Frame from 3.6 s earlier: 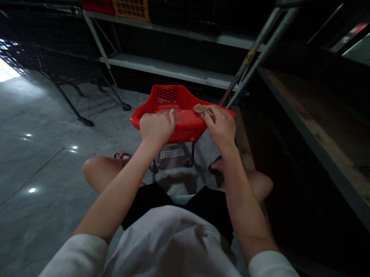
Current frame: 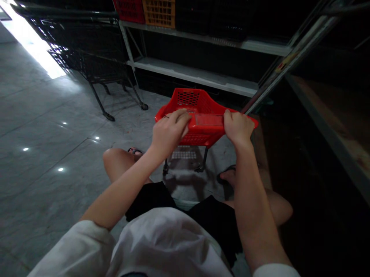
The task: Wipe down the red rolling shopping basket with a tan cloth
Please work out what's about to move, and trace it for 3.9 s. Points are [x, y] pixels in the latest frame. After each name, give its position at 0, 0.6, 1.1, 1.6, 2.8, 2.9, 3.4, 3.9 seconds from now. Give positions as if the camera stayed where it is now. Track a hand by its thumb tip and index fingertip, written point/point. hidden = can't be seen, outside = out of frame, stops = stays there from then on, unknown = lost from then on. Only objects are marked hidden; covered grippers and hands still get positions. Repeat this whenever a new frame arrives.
red rolling shopping basket: [194, 117] [195, 116] [197, 116] [200, 117] [219, 129] [219, 130] [221, 126] [215, 127]
tan cloth: hidden [165, 105] [172, 116] [177, 125] hidden hidden [197, 122] [200, 126]
left hand: [186, 124]/[190, 118] [160, 118]/[171, 110] [216, 124]/[226, 115] [182, 120]/[193, 123] [280, 146]/[284, 136] [279, 146]/[281, 139] [196, 120]/[196, 121] [199, 124]/[200, 124]
right hand: [225, 108]/[222, 119] [232, 111]/[228, 121] [234, 116]/[230, 123] [237, 118]/[232, 124] [286, 127]/[288, 142] [286, 126]/[289, 142] [265, 128]/[264, 144] [250, 136]/[249, 145]

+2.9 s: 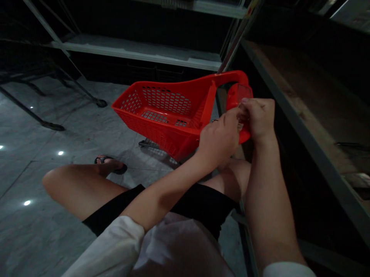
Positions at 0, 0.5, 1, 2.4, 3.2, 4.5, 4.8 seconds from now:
red rolling shopping basket: [178, 117] [178, 112] [174, 113] [165, 115] [160, 116] [156, 105] [154, 107]
tan cloth: hidden [156, 111] [161, 116] [143, 124] [109, 133] [118, 115] [115, 117]
left hand: [237, 122]/[239, 113] [154, 109]/[155, 110] [158, 114]/[160, 113] [138, 120]/[142, 121] [117, 132]/[116, 127] [124, 125]/[118, 114] [123, 124]/[114, 118]
right hand: [242, 98]/[247, 115] [222, 104]/[225, 122] [211, 116]/[214, 126] [219, 103]/[224, 109] [215, 104]/[219, 111] [194, 112]/[199, 123] [188, 111]/[191, 120]

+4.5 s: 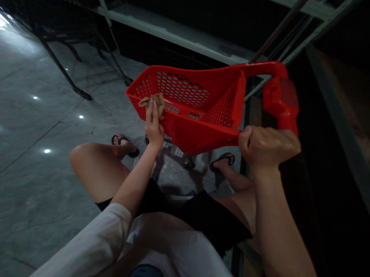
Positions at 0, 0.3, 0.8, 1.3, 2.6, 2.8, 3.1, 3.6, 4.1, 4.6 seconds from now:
tan cloth: [153, 104] [149, 105] [184, 128] [146, 89] [141, 97] [141, 98] [171, 128] [182, 133] [177, 120] [158, 113]
left hand: [155, 117]/[153, 102] [154, 115]/[147, 105] [187, 141]/[188, 126] [153, 103]/[142, 83] unknown
right hand: [247, 129]/[245, 141] [242, 126]/[236, 135] [228, 124]/[223, 134] [225, 128]/[223, 139] [234, 134]/[231, 143] [234, 135]/[230, 139] [228, 127]/[228, 137] [186, 108]/[194, 109] [188, 105]/[191, 105] [189, 104]/[190, 107]

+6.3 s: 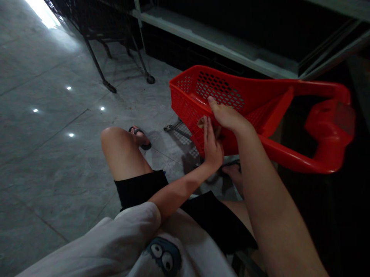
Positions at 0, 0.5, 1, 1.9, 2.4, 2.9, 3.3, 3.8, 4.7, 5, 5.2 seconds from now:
red rolling shopping basket: [237, 109] [243, 113] [248, 119] [246, 118] [238, 117] [234, 111] [239, 110] [248, 111] [238, 107] [240, 108] [240, 109]
tan cloth: [206, 125] [216, 138] [220, 118] [188, 124] [191, 140] [177, 108] hidden hidden hidden hidden hidden
left hand: [216, 136]/[210, 116] [221, 153]/[228, 140] [215, 126]/[223, 118] [182, 128]/[186, 124] [183, 147]/[189, 140] [174, 124]/[185, 116] [185, 137]/[191, 135] [228, 166]/[219, 160] [223, 141]/[225, 134] [226, 151]/[236, 143] [211, 145]/[217, 144]

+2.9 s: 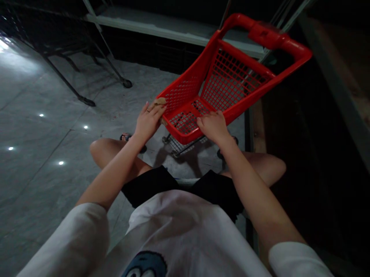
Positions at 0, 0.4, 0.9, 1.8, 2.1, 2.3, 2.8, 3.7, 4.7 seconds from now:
red rolling shopping basket: [211, 92] [214, 90] [223, 89] [213, 87] [215, 87] [215, 88] [216, 87] [181, 85] [182, 94]
left hand: [161, 119]/[169, 109] [174, 128]/[180, 124] [219, 143]/[210, 140] [209, 121]/[210, 115] [214, 130]/[220, 121] [199, 129]/[205, 127] [184, 116]/[187, 114] [191, 138]/[199, 136] [205, 129]/[207, 127]
right hand: [198, 118]/[200, 122] [181, 133]/[182, 137] [218, 133]/[217, 139] [216, 119]/[210, 130] [226, 118]/[218, 133] [219, 118]/[214, 133] [218, 118]/[217, 130] [205, 122]/[204, 129] [209, 129]/[206, 134]

